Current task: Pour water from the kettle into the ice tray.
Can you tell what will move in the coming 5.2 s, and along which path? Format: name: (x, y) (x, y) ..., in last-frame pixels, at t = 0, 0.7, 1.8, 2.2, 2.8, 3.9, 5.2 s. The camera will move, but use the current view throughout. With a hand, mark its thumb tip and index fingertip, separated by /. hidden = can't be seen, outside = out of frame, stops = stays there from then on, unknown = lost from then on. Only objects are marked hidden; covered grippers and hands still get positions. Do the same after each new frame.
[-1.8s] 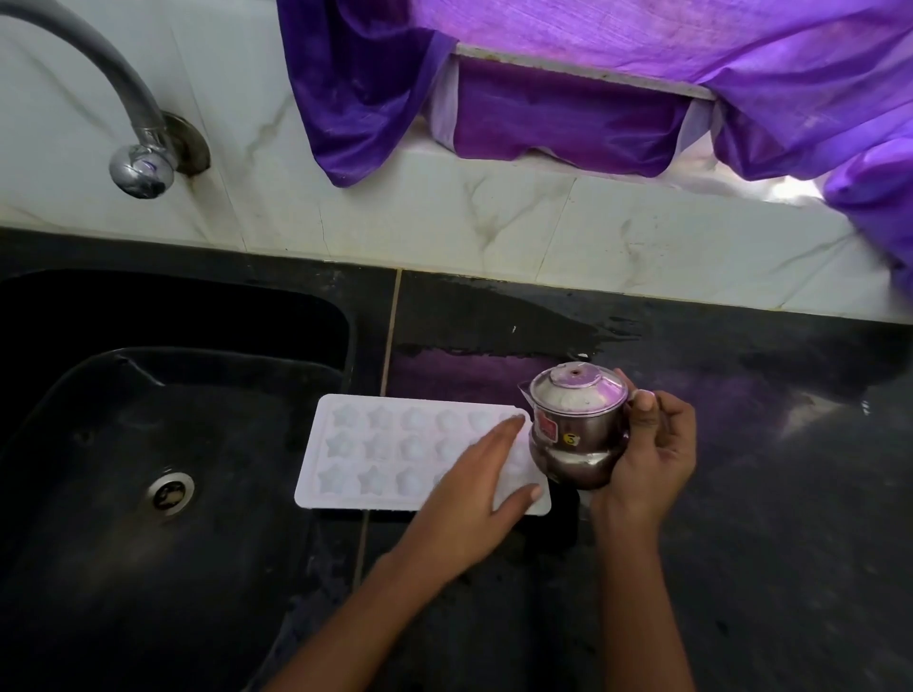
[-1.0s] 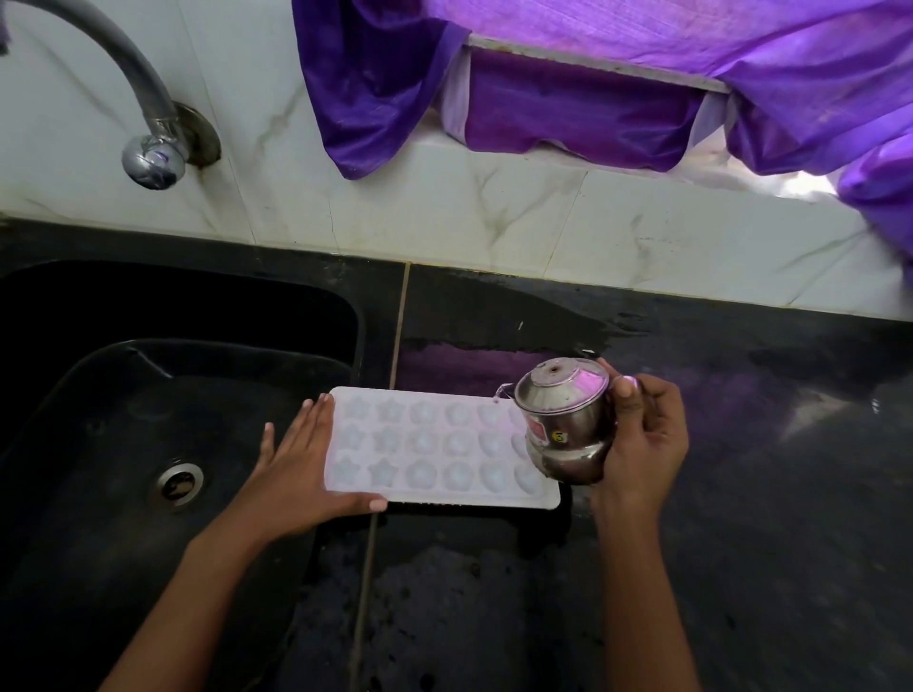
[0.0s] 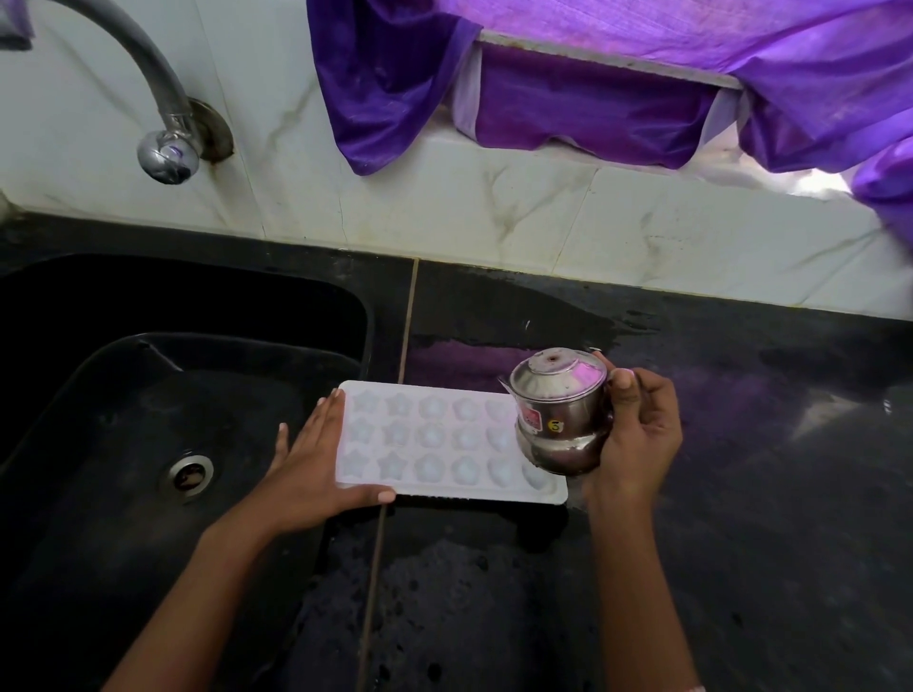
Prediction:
small steel kettle: (559, 411) (540, 409) (510, 403) (502, 401) (490, 398) (463, 394) (433, 389)
right hand: (618, 369)/(619, 375) (587, 361)/(593, 363) (554, 352)/(559, 357) (544, 349)/(552, 354) (533, 347)/(537, 352) (504, 342)/(508, 344) (466, 335)/(474, 337)

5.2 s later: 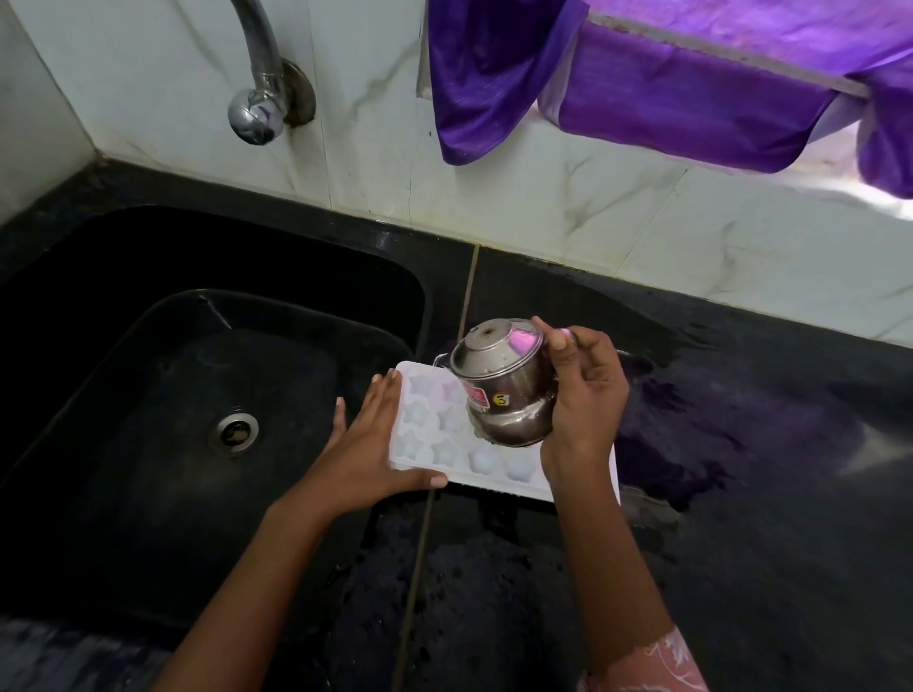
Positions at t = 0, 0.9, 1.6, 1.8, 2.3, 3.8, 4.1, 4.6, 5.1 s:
small steel kettle: (505, 382) (660, 452) (698, 479) (694, 479) (687, 470) (638, 457) (630, 455) (625, 455) (610, 445)
white plastic ice tray: (502, 432) (514, 438) stops
left hand: (448, 481)/(397, 362) (459, 484)/(410, 363) (464, 487)/(419, 363) (465, 487)/(420, 364) (464, 482)/(410, 364) (476, 484)/(411, 368) (471, 484)/(410, 367) (463, 476)/(410, 366) (465, 476)/(409, 367)
right hand: (546, 332)/(555, 335) (722, 412)/(734, 423) (761, 440)/(779, 451) (758, 439)/(776, 451) (754, 433)/(765, 442) (697, 409)/(705, 417) (684, 405)/(696, 411) (675, 405)/(687, 410) (670, 396)/(670, 401)

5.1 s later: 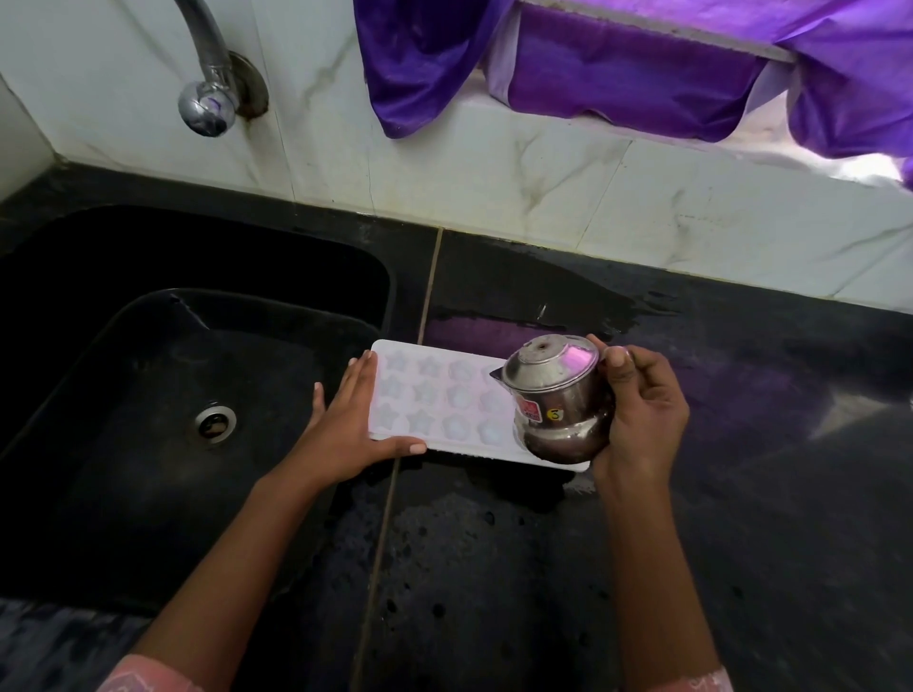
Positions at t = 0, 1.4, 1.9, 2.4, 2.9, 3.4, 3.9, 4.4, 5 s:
small steel kettle: (556, 398) (525, 386) (501, 381) (501, 381) (479, 375) (462, 371) (464, 374) (550, 394) (639, 456)
right hand: (607, 347)/(609, 352) (572, 335)/(575, 339) (531, 328)/(538, 327) (533, 326)/(542, 325) (516, 316)/(519, 321) (486, 317)/(496, 316) (497, 319)/(501, 320) (602, 344)/(604, 349) (702, 412)/(705, 417)

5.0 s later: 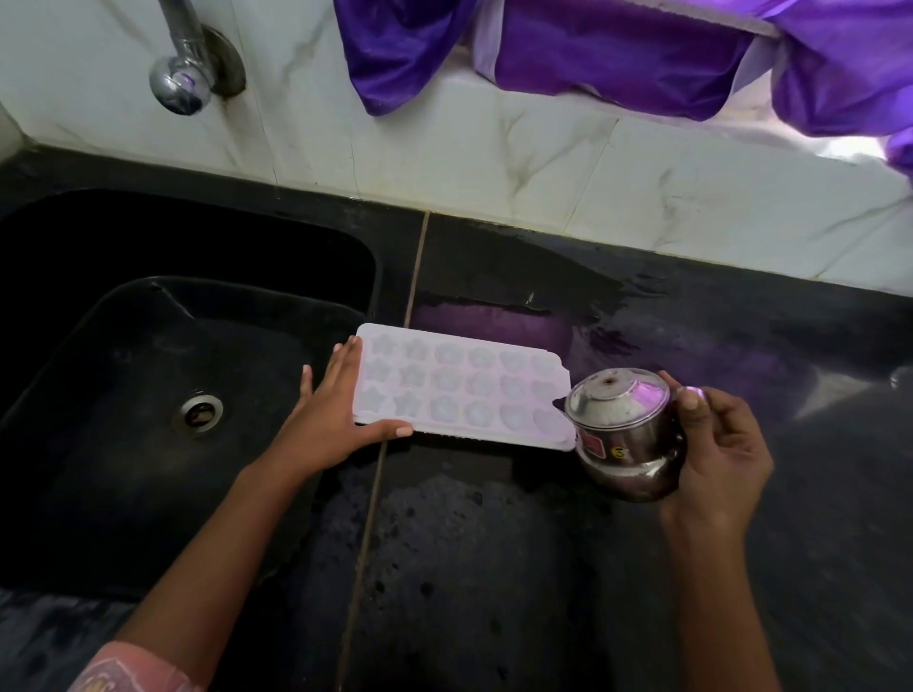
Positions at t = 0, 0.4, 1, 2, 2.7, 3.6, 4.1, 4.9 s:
small steel kettle: (623, 432) (636, 441) (636, 442) (614, 427) (611, 419) (567, 410) (561, 405) (530, 394)
right hand: (685, 387)/(688, 392) (700, 398)/(705, 401) (692, 399)/(694, 396) (669, 382)/(670, 378) (673, 376)/(670, 377) (620, 359)/(613, 353) (608, 352)/(612, 354) (565, 339)/(575, 338)

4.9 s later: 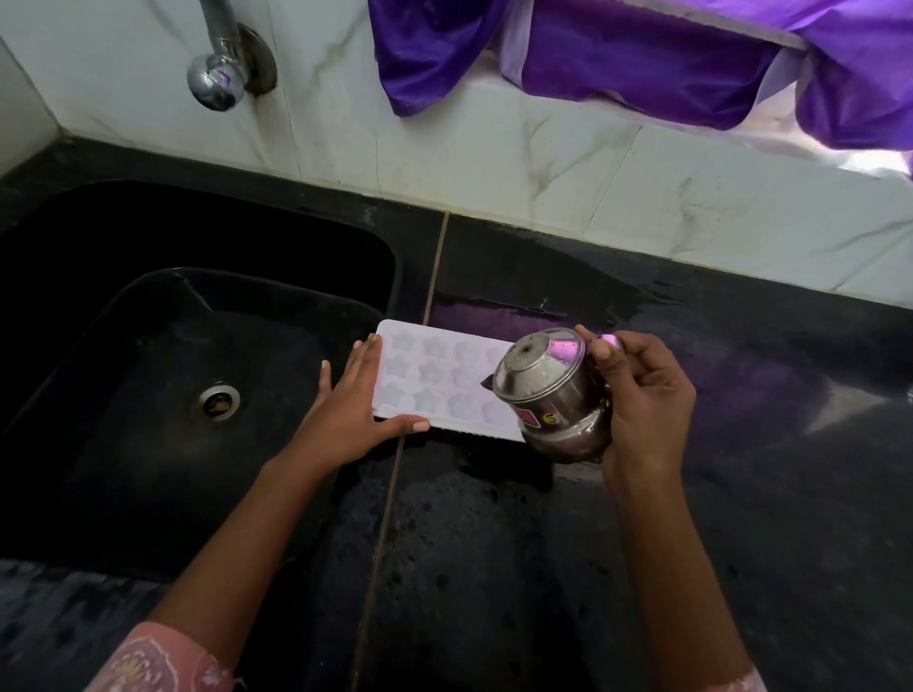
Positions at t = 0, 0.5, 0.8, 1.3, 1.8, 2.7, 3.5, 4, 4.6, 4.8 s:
small steel kettle: (552, 394) (543, 393) (523, 385) (512, 381) (508, 381) (470, 369) (475, 367) (488, 331) (494, 272) (495, 273)
left hand: (427, 420)/(378, 328) (430, 419)/(378, 328) (428, 421)/(378, 328) (428, 421)/(378, 330) (431, 421)/(377, 330) (429, 420)/(377, 330) (434, 422)/(373, 327) (467, 332)/(466, 295) (470, 284)/(474, 239) (468, 285)/(475, 242)
right hand: (589, 342)/(599, 340) (592, 341)/(594, 340) (559, 331)/(567, 332) (540, 327)/(551, 327) (546, 324)/(552, 328) (494, 310)/(500, 311) (534, 323)/(530, 324) (553, 293)/(539, 297) (546, 257)/(544, 245) (541, 261)/(539, 250)

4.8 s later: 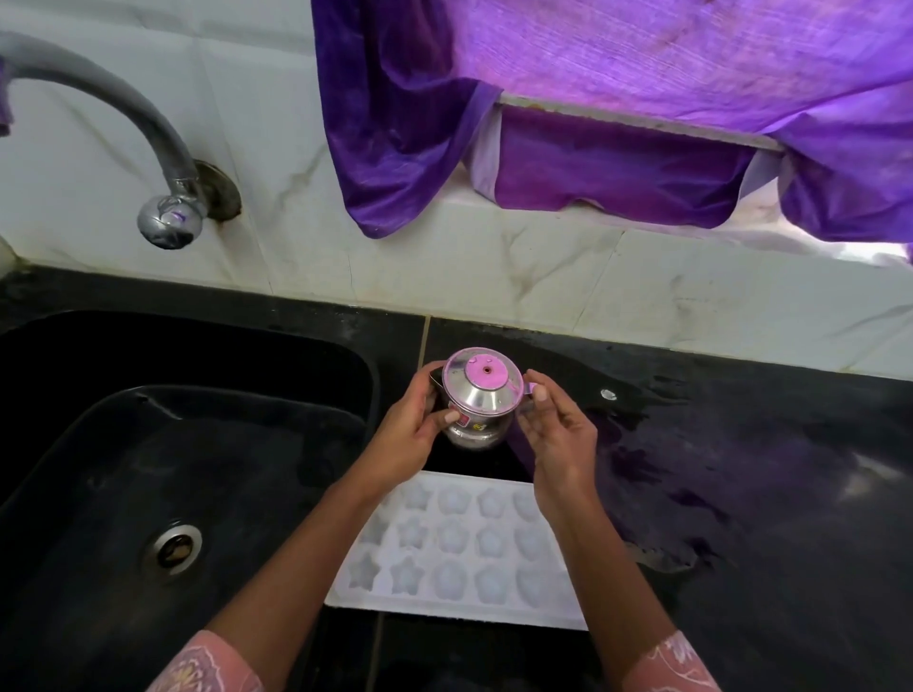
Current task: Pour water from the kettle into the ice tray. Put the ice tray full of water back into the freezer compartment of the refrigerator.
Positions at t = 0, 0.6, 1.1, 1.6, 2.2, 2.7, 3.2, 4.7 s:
white plastic ice tray: (469, 545) (469, 545) (469, 545) (464, 541) (465, 533) (422, 566) outside hidden
left hand: (452, 414)/(456, 368) (454, 411)/(449, 358) (433, 500)/(375, 411) (403, 661)/(344, 475) (404, 603)/(358, 481) outside/(277, 520) outside unknown
right hand: (531, 387)/(528, 372) (528, 387)/(531, 369) (519, 507)/(569, 434) (514, 675)/(587, 506) (509, 650)/(584, 509) outside/(553, 517) outside/(420, 613) unknown

